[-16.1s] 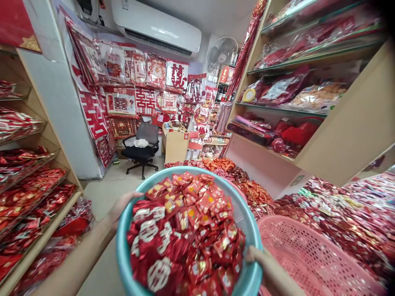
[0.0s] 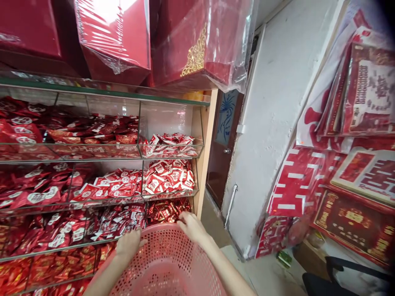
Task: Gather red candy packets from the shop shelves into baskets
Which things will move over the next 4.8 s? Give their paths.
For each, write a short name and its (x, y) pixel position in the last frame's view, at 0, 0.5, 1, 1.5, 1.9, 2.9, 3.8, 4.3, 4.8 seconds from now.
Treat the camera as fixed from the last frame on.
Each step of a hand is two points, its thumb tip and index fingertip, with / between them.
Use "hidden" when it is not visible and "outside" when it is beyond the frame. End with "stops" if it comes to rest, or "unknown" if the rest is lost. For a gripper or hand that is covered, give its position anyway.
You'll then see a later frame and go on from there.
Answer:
pink perforated plastic basket: (164, 268) (163, 260) (163, 244) (161, 255) (159, 267) (158, 270) (159, 274) (159, 271) (159, 269)
red and gold candy packet: hidden hidden (174, 211) (176, 212) (155, 279) (157, 274) stops
red and gold candy packet: hidden hidden hidden hidden hidden hidden (159, 253) (154, 262) (148, 272)
right hand: (180, 221)/(180, 221) (174, 209)/(174, 204) (174, 209)/(172, 211) (172, 210)/(174, 213) (157, 270)/(160, 267) (184, 218)/(181, 219) (162, 241)/(163, 242) (161, 252)/(160, 250) (181, 216)/(180, 211)

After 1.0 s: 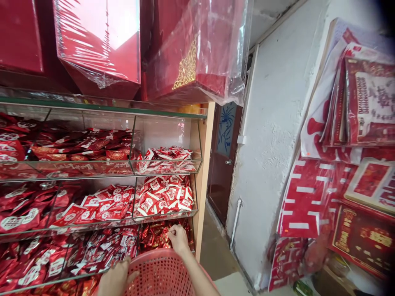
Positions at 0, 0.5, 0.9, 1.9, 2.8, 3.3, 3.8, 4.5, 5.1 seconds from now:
pink perforated plastic basket: (157, 278) (153, 294) outside outside outside outside outside outside outside
red and gold candy packet: (172, 233) (173, 236) outside outside stops
red and gold candy packet: hidden hidden hidden hidden (152, 291) outside outside stops
right hand: (172, 232)/(169, 235) (168, 235)/(170, 238) outside (183, 244)/(179, 245) (155, 276)/(156, 276) (154, 291)/(153, 287) (178, 242)/(178, 235) (180, 234)/(181, 235) (173, 239)/(176, 252)

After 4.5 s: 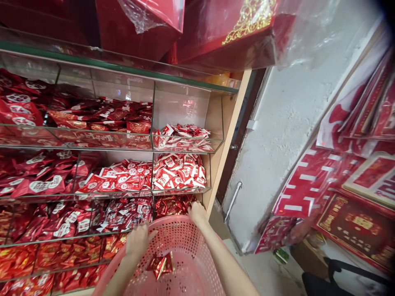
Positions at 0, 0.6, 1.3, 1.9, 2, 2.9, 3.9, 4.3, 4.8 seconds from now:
pink perforated plastic basket: (167, 263) (169, 256) (179, 263) (170, 266) (171, 266) (168, 267) (169, 274) stops
red and gold candy packet: hidden (193, 221) (192, 250) (177, 255) (177, 255) (177, 259) stops
left hand: (153, 230)/(146, 226) (154, 229)/(146, 226) (163, 232)/(155, 231) (154, 232)/(146, 232) (154, 231)/(146, 231) (154, 232)/(146, 230) stops
right hand: (190, 208)/(190, 208) (188, 210)/(190, 221) (189, 242)/(190, 246) (179, 248)/(180, 253) (181, 248)/(182, 253) (189, 208)/(187, 205) (172, 246)/(179, 250) (171, 250)/(176, 255) (179, 224)/(182, 235)

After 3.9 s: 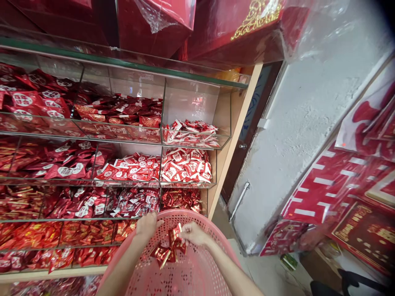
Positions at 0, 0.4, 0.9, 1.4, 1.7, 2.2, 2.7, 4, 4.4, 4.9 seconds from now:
pink perforated plastic basket: (172, 259) (172, 262) (172, 261) (171, 255) (172, 257) (171, 265) (171, 266) (177, 265) stops
red and gold candy packet: hidden hidden hidden hidden (188, 196) (186, 261) (181, 257) hidden hidden hidden
right hand: (176, 234)/(182, 238) (175, 238)/(180, 243) (184, 215)/(186, 225) (186, 195)/(186, 196) (190, 193)/(188, 196) (182, 249)/(187, 248) (184, 257)/(188, 253) (159, 256)/(164, 239) (158, 265)/(158, 247) (161, 290)/(161, 264)

